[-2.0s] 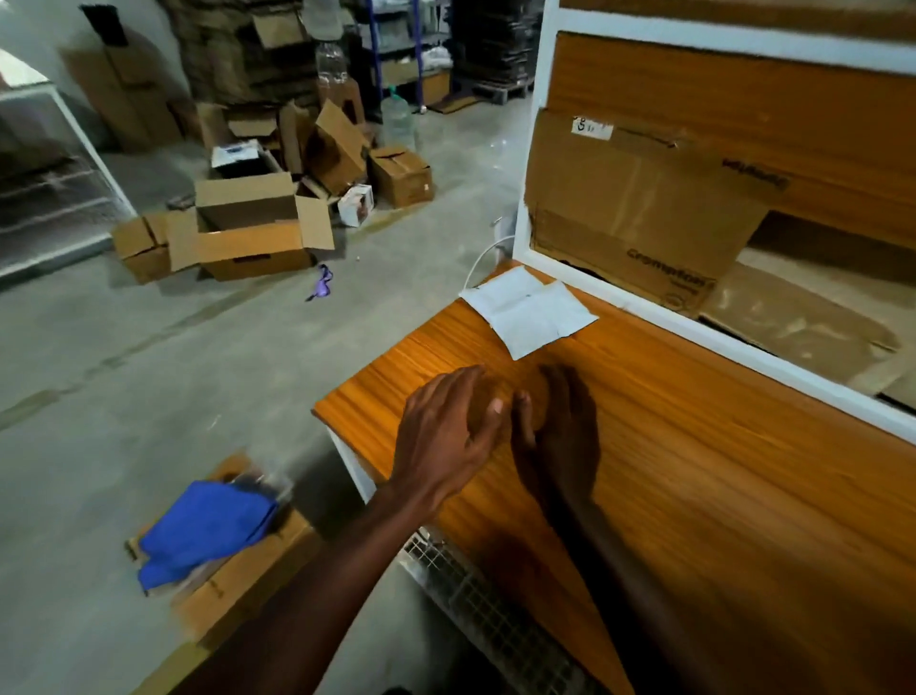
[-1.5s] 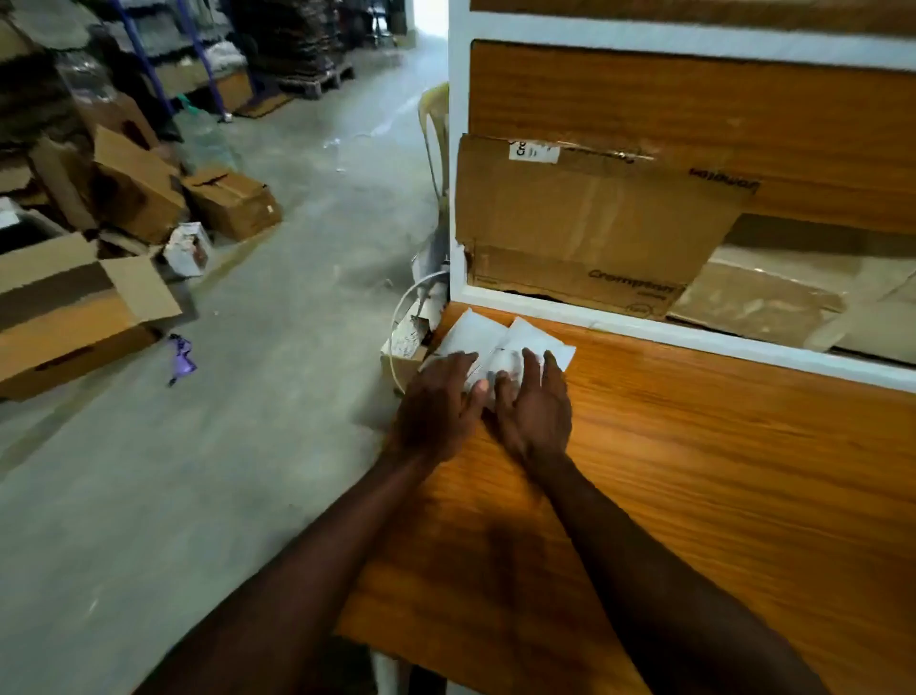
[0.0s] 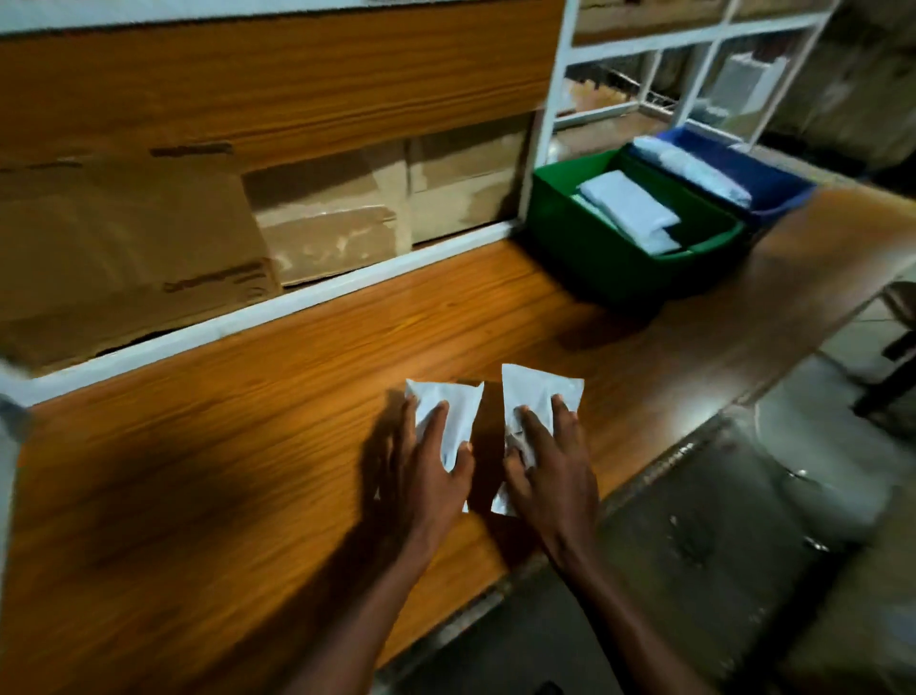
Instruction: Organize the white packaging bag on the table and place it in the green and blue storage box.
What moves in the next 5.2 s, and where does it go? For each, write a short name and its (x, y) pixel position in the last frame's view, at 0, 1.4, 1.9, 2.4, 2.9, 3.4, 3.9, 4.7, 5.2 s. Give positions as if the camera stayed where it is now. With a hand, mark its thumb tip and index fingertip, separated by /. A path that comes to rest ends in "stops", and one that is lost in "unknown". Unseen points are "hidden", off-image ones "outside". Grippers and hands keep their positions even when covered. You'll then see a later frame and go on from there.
white packaging bag: (441, 433) (622, 203) (581, 201) (636, 178) (623, 189) (615, 191) stops
white packaging bag: (538, 430) (629, 191) (582, 221) stops
blue storage box: (727, 183) (727, 183) (727, 183) (727, 183) (727, 183) (727, 183) (660, 216) (719, 213) (681, 230)
left hand: (467, 451)/(446, 407) (644, 199)/(602, 183) (603, 198)/(565, 183) (649, 171)/(626, 149) (643, 190)/(619, 172) (729, 154)/(692, 154) (694, 178)/(668, 191) (799, 138)/(797, 143) (806, 132)/(796, 145)
right hand: (510, 450)/(522, 412) (626, 201)/(609, 178) (576, 223)/(562, 208) (705, 187)/(685, 179) (710, 198)/(692, 189) (767, 141)/(748, 136) (745, 153)/(719, 178) (856, 119)/(844, 131) (851, 116)/(833, 133)

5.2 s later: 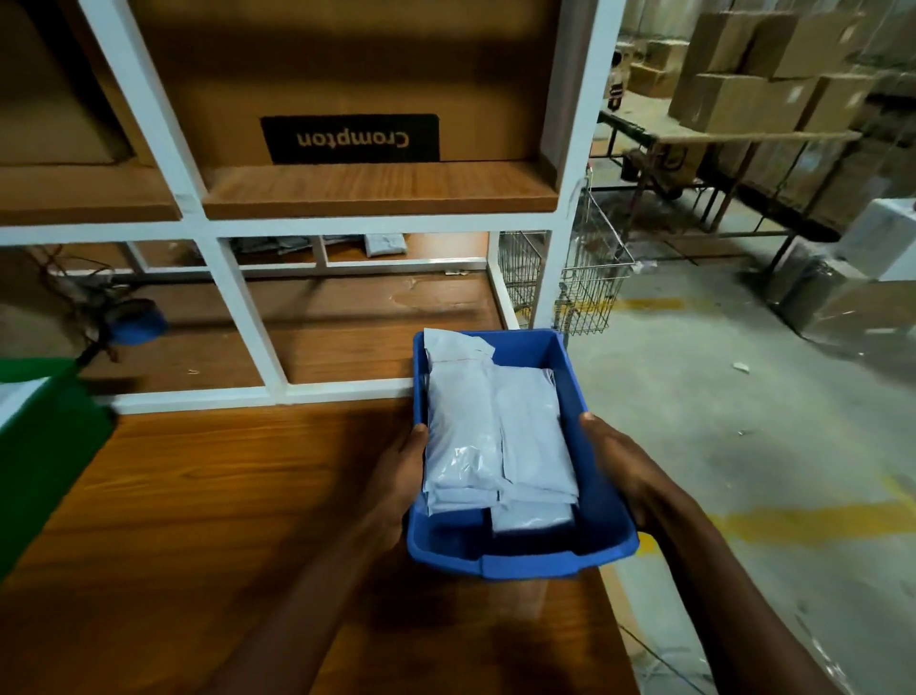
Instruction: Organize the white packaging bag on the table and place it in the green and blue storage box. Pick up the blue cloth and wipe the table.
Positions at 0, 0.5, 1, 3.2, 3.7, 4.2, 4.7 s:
blue storage box: (510, 450) (572, 418) (572, 418) (572, 418) hidden hidden hidden
left hand: (424, 423)/(437, 434) (304, 429)/(310, 394) outside (12, 530)/(43, 497) outside unknown
right hand: (581, 415)/(567, 431) (388, 402)/(418, 375) outside (69, 509)/(109, 484) unknown

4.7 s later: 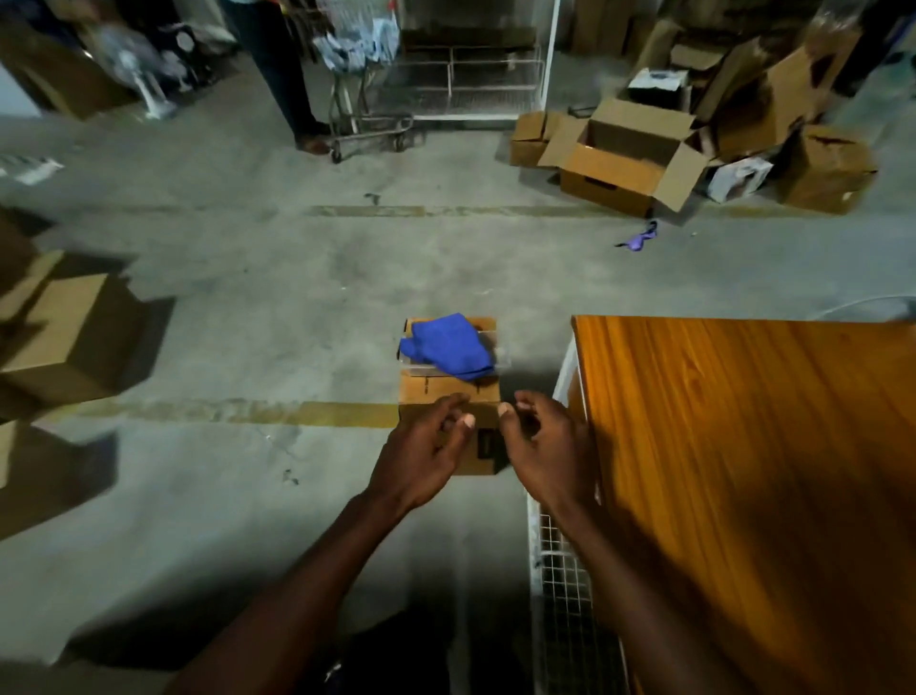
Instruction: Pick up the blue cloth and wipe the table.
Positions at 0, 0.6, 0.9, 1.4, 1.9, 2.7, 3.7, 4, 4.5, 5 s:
blue cloth: (449, 345) (447, 338) (451, 328) (563, 290) (676, 385) (737, 371) (784, 546) outside outside outside
left hand: (470, 416)/(472, 398) (433, 311)/(431, 307) (428, 305)/(427, 302) (506, 307)/(506, 293) (636, 352)/(631, 330) (651, 324)/(645, 318) (690, 431)/(662, 382) (707, 446)/(673, 387) (699, 452)/(665, 397) outside/(727, 585)
right hand: (504, 406)/(514, 394) (457, 328)/(478, 344) (463, 329)/(466, 334) (599, 285)/(588, 295) (741, 390)/(745, 430) (700, 351)/(742, 333) (718, 512)/(765, 487) outside (702, 637)/(762, 601) outside

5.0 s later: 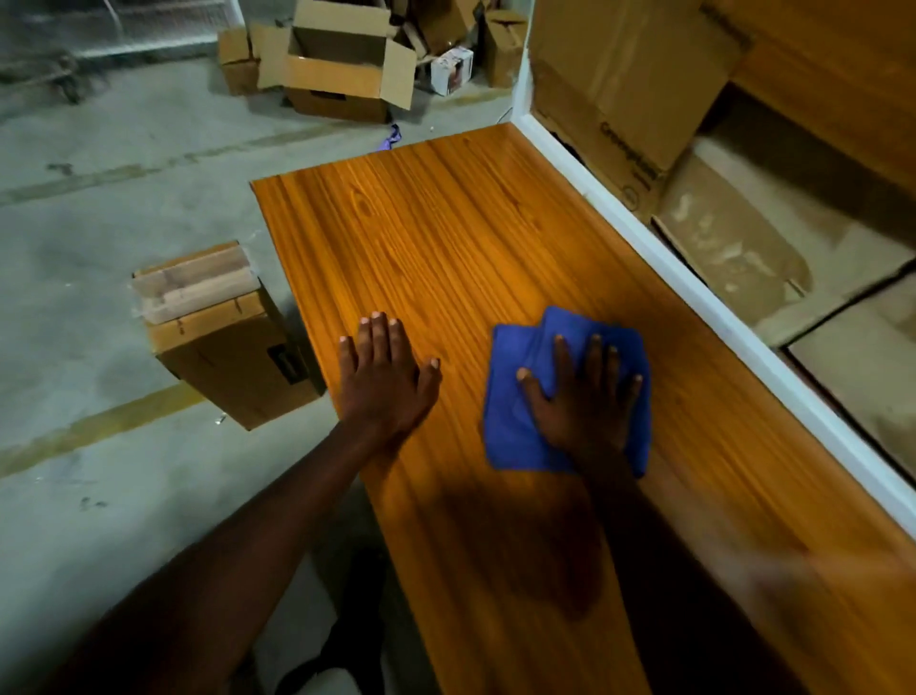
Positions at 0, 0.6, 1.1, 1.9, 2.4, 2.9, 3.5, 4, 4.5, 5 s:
blue cloth: (567, 393) (598, 462) (607, 668) outside outside outside outside outside outside hidden
left hand: (433, 359)/(390, 320) (453, 375)/(405, 331) (484, 479)/(433, 419) (583, 588)/(511, 507) outside/(595, 669) outside outside outside outside outside
right hand: (524, 379)/(560, 348) (544, 445)/(584, 401) (551, 652)/(588, 571) outside/(702, 668) outside outside outside outside outside unknown

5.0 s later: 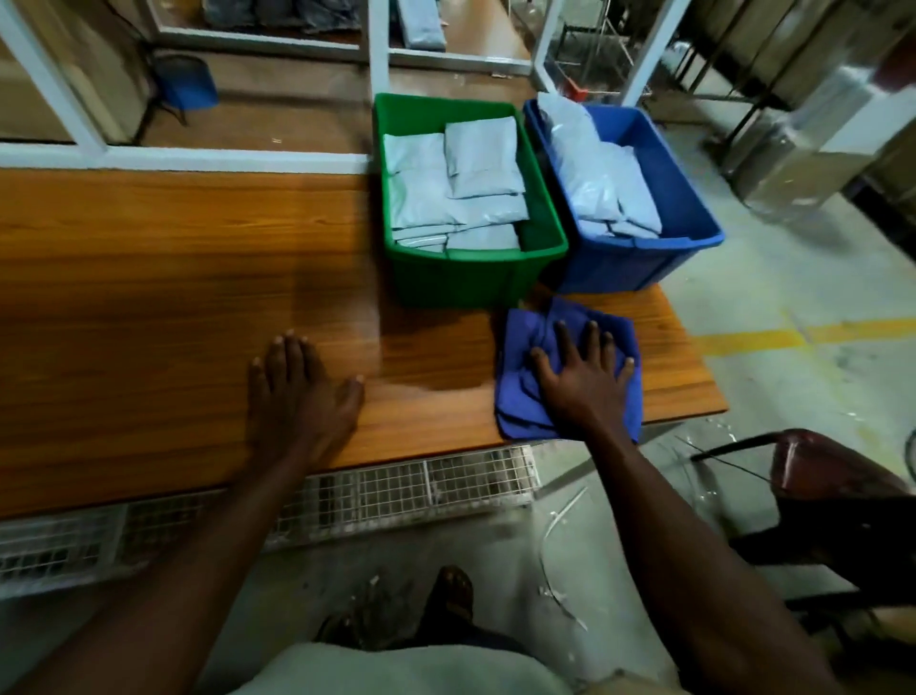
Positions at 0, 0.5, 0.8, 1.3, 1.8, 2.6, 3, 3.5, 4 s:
blue cloth: (568, 373) (646, 368) (472, 418) (188, 447) outside outside outside outside outside
left hand: (356, 379)/(299, 341) (364, 374)/(305, 335) (324, 382)/(267, 343) (12, 421)/outside outside outside outside outside outside
right hand: (538, 355)/(562, 329) (610, 347)/(640, 330) (428, 419)/(453, 371) (131, 500)/(143, 421) outside outside outside outside outside

